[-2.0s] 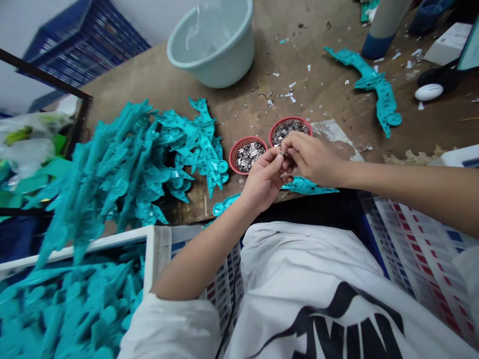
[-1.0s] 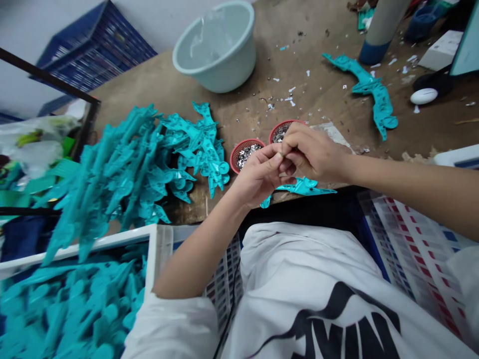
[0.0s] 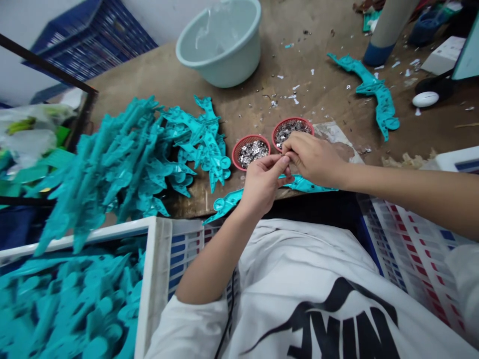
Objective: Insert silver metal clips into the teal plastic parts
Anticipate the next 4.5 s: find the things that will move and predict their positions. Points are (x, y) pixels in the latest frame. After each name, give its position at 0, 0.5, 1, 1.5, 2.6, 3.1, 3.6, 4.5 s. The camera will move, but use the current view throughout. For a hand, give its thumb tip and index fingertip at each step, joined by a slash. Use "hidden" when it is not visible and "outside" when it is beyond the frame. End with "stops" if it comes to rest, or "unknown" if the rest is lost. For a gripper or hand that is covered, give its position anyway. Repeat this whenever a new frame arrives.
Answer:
teal plastic bow-shaped part: (277, 186) (277, 186) (277, 186) (277, 186) (273, 182) (266, 183) stops
left hand: (304, 154)/(288, 165) (299, 165)/(285, 168) (294, 169)/(278, 170) (268, 163)/(261, 162) (270, 197)/(280, 188) (259, 213)/(278, 197) stops
right hand: (284, 151)/(279, 157) (283, 157)/(278, 158) (282, 156)/(277, 159) (289, 143)/(287, 147) (295, 164)/(290, 166) (294, 170)/(288, 175) (288, 177)/(287, 185) (308, 179)/(309, 183)

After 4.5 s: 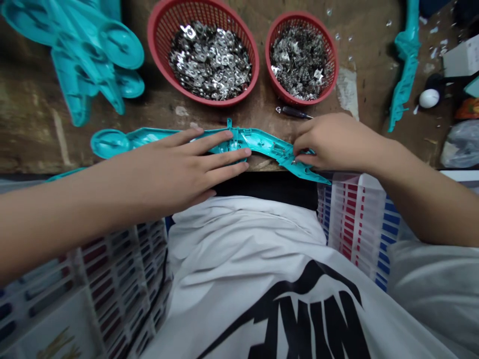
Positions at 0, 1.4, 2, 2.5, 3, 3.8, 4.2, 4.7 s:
left hand: (210, 182)/(248, 171) (196, 174)/(247, 167) (203, 175)/(242, 165) (197, 171)/(244, 165) (204, 175)/(245, 164) (207, 177)/(246, 169) stops
right hand: (298, 154)/(295, 158) (289, 169)/(294, 171) (299, 179)/(302, 172) (299, 180)/(297, 171) (309, 182)/(303, 172) (306, 188)/(297, 176) (305, 187)/(297, 181) (305, 182)/(297, 180)

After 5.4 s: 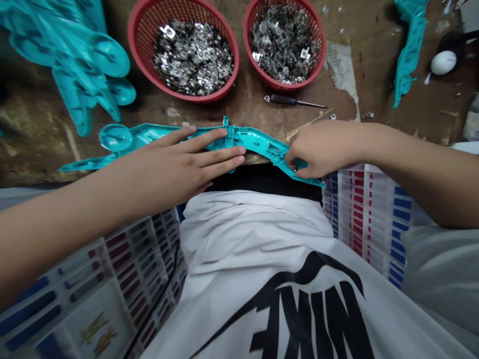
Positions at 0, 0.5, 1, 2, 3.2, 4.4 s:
small dark-handled screwdriver: (296, 101) (296, 101) (295, 101) (293, 96) (289, 108) (284, 121)
left hand: (207, 173)/(243, 162) (204, 170)/(242, 161) (201, 164)/(233, 160) (216, 169)/(238, 155) (211, 168)/(239, 152) (211, 172)/(240, 153)
right hand: (300, 170)/(295, 170) (293, 154)/(295, 158) (314, 107)/(312, 101) (286, 91)/(287, 97) (268, 106)/(266, 121) (262, 128)/(260, 137)

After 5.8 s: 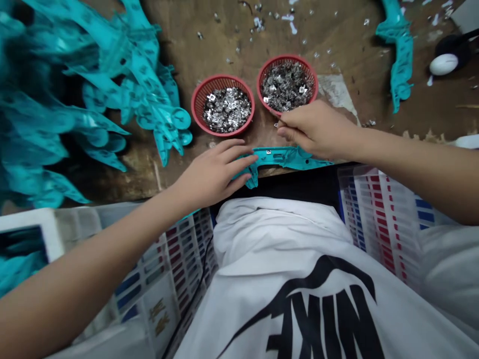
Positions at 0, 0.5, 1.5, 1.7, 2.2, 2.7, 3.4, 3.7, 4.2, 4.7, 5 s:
teal plastic bow-shaped part: (252, 163) (259, 157) (254, 159) (250, 157) (252, 153) (255, 158) (245, 163) (253, 161) stops
small dark-handled screwdriver: (281, 124) (273, 113) hidden hidden (293, 135) hidden hidden hidden hidden hidden hidden
left hand: (248, 173)/(258, 160) (260, 156)/(264, 153) (262, 161)/(260, 148) (260, 154)/(256, 145) (254, 158)/(248, 152) (273, 147)/(265, 141) (224, 204)/(242, 172) (228, 200)/(253, 175) (215, 204)/(242, 188) (218, 196)/(243, 186) (222, 191)/(243, 179)
right hand: (272, 131)/(281, 139) (281, 118)/(282, 121) (276, 174)/(280, 164) (273, 168)/(278, 161) (296, 144)/(299, 133) (269, 155)/(261, 154) (286, 149)/(274, 156) (286, 144)/(282, 152) (280, 143)/(279, 151) (276, 144)/(277, 154) (279, 141)/(270, 143)

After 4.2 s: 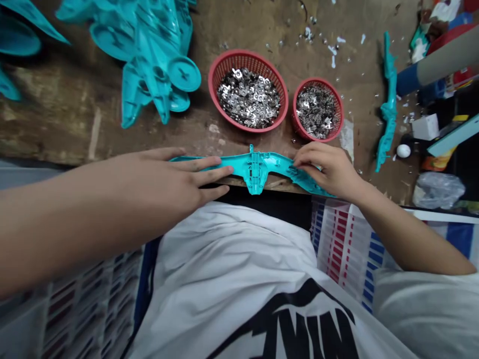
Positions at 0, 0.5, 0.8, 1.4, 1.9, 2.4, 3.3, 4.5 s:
teal plastic bow-shaped part: (254, 169) (254, 169) (255, 167) (239, 160) (244, 165) (250, 169) (253, 170) (253, 172)
small dark-handled screwdriver: hidden hidden hidden hidden (318, 143) (311, 152) (320, 148) (310, 163)
left hand: (185, 205)/(228, 193) (196, 196)/(230, 191) (205, 192)/(233, 183) (202, 187)/(217, 175) (216, 199)/(243, 182) (215, 199)/(248, 186) (212, 194)/(250, 187) (211, 195)/(253, 188)
right hand: (296, 164)/(290, 170) (291, 163)/(282, 171) (293, 160)/(279, 157) (314, 146)/(310, 150) (315, 142)/(309, 142) (302, 157)/(293, 156) (307, 157)/(300, 154) (299, 167)/(290, 170)

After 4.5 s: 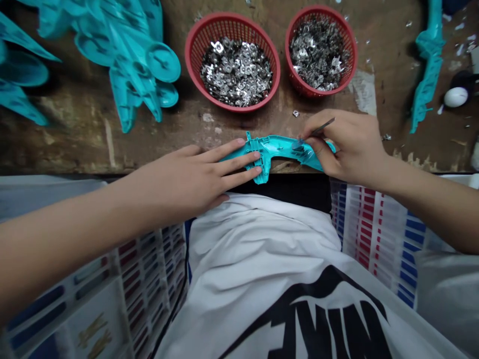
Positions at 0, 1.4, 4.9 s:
teal plastic bow-shaped part: (257, 157) (256, 154) (420, 67)
small dark-handled screwdriver: (314, 134) (330, 129) (328, 120)
left hand: (220, 185)/(260, 173) (214, 182)/(257, 171) (151, 11)/outside
right hand: (302, 141)/(293, 147) (319, 139)/(311, 143) (430, 46)/(443, 46)

